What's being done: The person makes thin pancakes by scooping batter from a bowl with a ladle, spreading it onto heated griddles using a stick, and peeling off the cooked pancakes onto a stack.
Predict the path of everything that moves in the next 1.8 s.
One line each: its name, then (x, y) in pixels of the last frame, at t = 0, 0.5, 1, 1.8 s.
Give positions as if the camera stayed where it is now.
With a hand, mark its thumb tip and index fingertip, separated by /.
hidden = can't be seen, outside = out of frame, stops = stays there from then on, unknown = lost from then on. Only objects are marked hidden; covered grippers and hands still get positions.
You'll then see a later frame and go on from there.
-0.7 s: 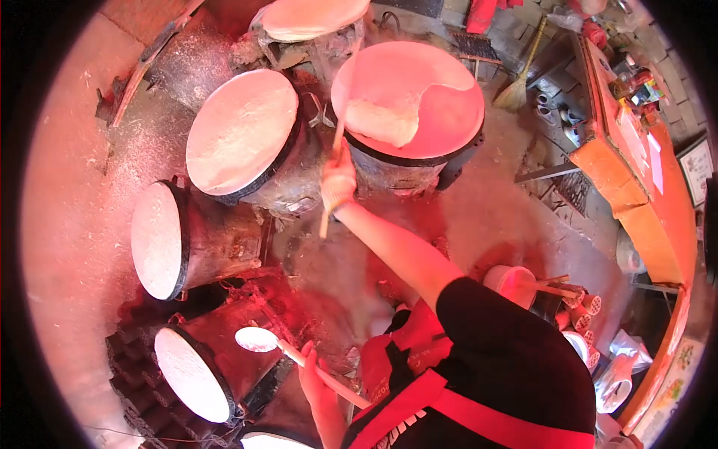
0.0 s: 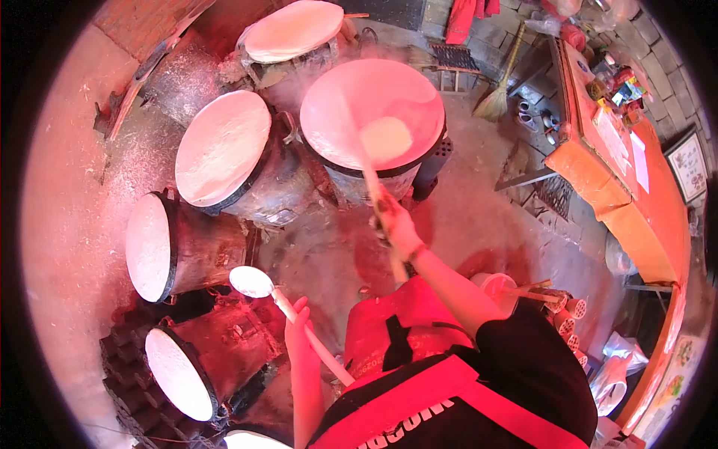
ladle with wooden handle: (289, 312) (331, 265) (359, 231) (370, 224)
long wooden spreading stick: (370, 180) (406, 164) (411, 125) (435, 114)
thin pale pancake: (385, 139) (414, 130) (428, 105) (407, 109)
left hand: (306, 310)/(298, 298) (351, 262)/(340, 253) (377, 237)/(375, 235) (379, 228)/(380, 227)
right hand: (378, 199)/(375, 189) (434, 190)/(421, 187) (438, 144)/(427, 138) (443, 137)/(439, 131)

